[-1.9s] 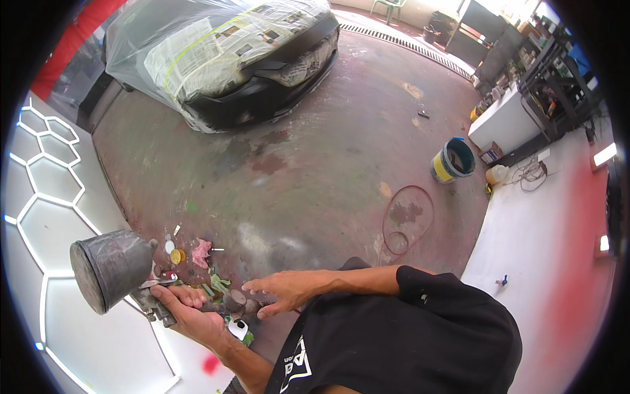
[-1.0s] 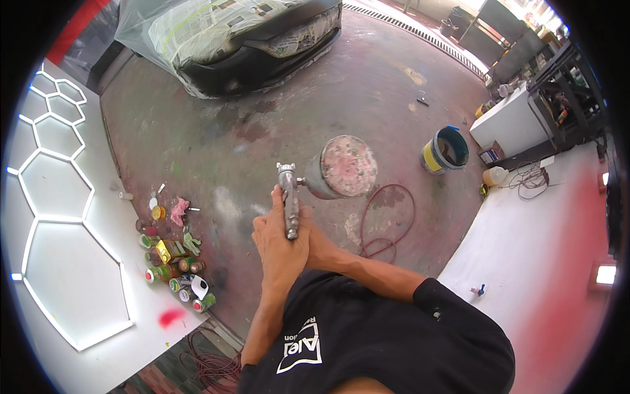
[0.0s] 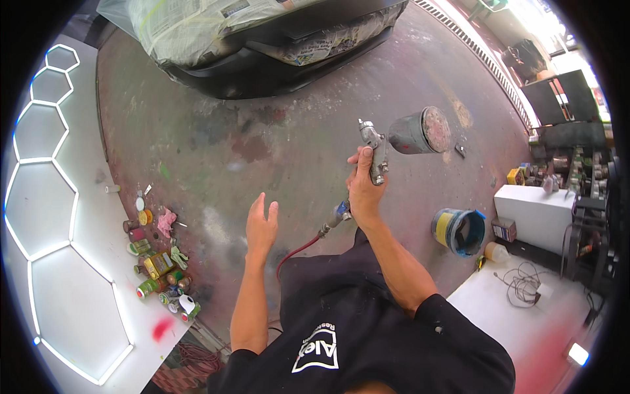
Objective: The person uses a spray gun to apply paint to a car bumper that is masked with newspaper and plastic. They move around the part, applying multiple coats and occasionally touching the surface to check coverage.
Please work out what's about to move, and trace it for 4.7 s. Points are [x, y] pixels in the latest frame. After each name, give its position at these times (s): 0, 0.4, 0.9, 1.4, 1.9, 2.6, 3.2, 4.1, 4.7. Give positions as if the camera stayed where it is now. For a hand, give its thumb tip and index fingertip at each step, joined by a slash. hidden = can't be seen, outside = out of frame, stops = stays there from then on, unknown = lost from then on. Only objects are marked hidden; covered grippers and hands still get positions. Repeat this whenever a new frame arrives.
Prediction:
metal spray gun with paint cup and red hose: [389, 146] [366, 88] [346, 87] [355, 89] [352, 92] [361, 103] [367, 118] stops
left hand: [274, 204]/[262, 195] [318, 139]/[304, 129] [326, 109]/[314, 100] [329, 83]/[320, 73] [316, 86]/[302, 79] [317, 87]/[306, 79] [323, 87]/[310, 79] [339, 98]/[338, 87] [306, 157]/[289, 152]
right hand: [363, 150]/[354, 154] [354, 98]/[348, 112] [340, 98]/[338, 107] [351, 96]/[349, 101] [349, 99]/[347, 104] [357, 106]/[355, 111] [360, 120]/[359, 124] [356, 123]/[352, 129] [356, 126]/[357, 128]

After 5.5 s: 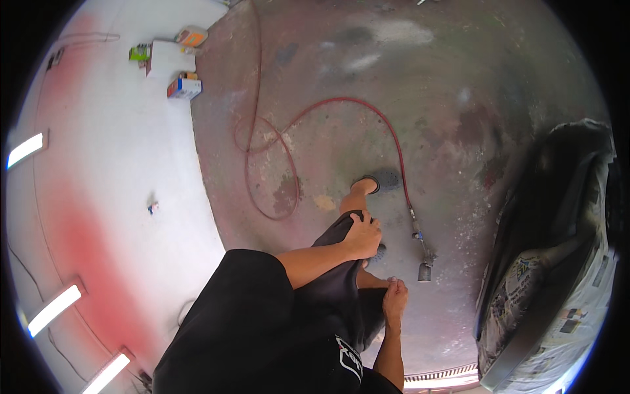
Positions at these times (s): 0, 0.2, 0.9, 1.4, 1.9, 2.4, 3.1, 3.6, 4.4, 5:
dark gray sandpaper sheet: hidden hidden hidden hidden hidden [242, 298] [298, 352] [335, 371] [271, 283] [255, 281]
left hand: [373, 245]/[371, 233] [370, 260]/[368, 250] [286, 295]/[289, 293] [274, 303]/[277, 302] [253, 299]/[250, 297] [241, 304]/[241, 302] [288, 353]/[296, 354] [331, 372]/[332, 369] [270, 287]/[267, 279] [251, 279]/[253, 274]
right hand: [392, 279]/[390, 281] [373, 299]/[386, 291] [351, 329]/[370, 307] [336, 345]/[349, 332] [335, 346]/[347, 337] [330, 342]/[341, 339] [300, 357]/[307, 345] [340, 376]/[340, 371] [329, 347]/[332, 345] [328, 344]/[332, 342]

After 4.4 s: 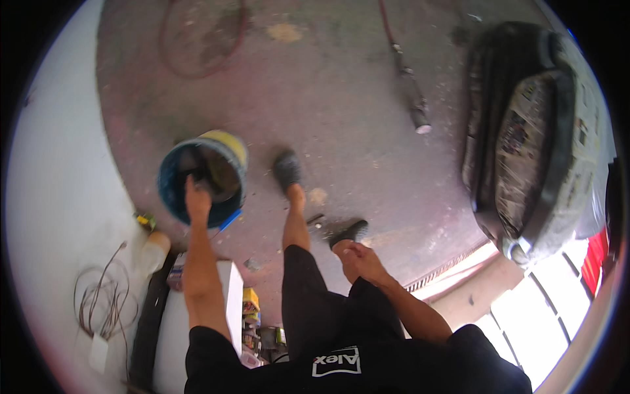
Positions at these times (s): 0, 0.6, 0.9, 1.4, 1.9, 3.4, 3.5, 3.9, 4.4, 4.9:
dark gray sandpaper sheet: [200, 179] [170, 186] [149, 154] outside [448, 73] [486, 83] [486, 77] [487, 64] [482, 85] [474, 143]
left hand: [199, 185]/[191, 175] [165, 180]/[165, 176] [148, 144]/[142, 143] outside [443, 75]/[454, 70] [477, 83]/[492, 88] [478, 80]/[492, 84] [479, 66]/[494, 70] [477, 84]/[491, 89] [467, 141]/[483, 147]
right hand: [347, 251]/[345, 248] [356, 236]/[353, 234] [395, 222]/[391, 215] [478, 140]/[471, 137] [479, 147]/[485, 138] [482, 135]/[486, 126] [482, 135]/[486, 126] [484, 135]/[486, 125] [488, 144]/[490, 135] [483, 169]/[487, 162]

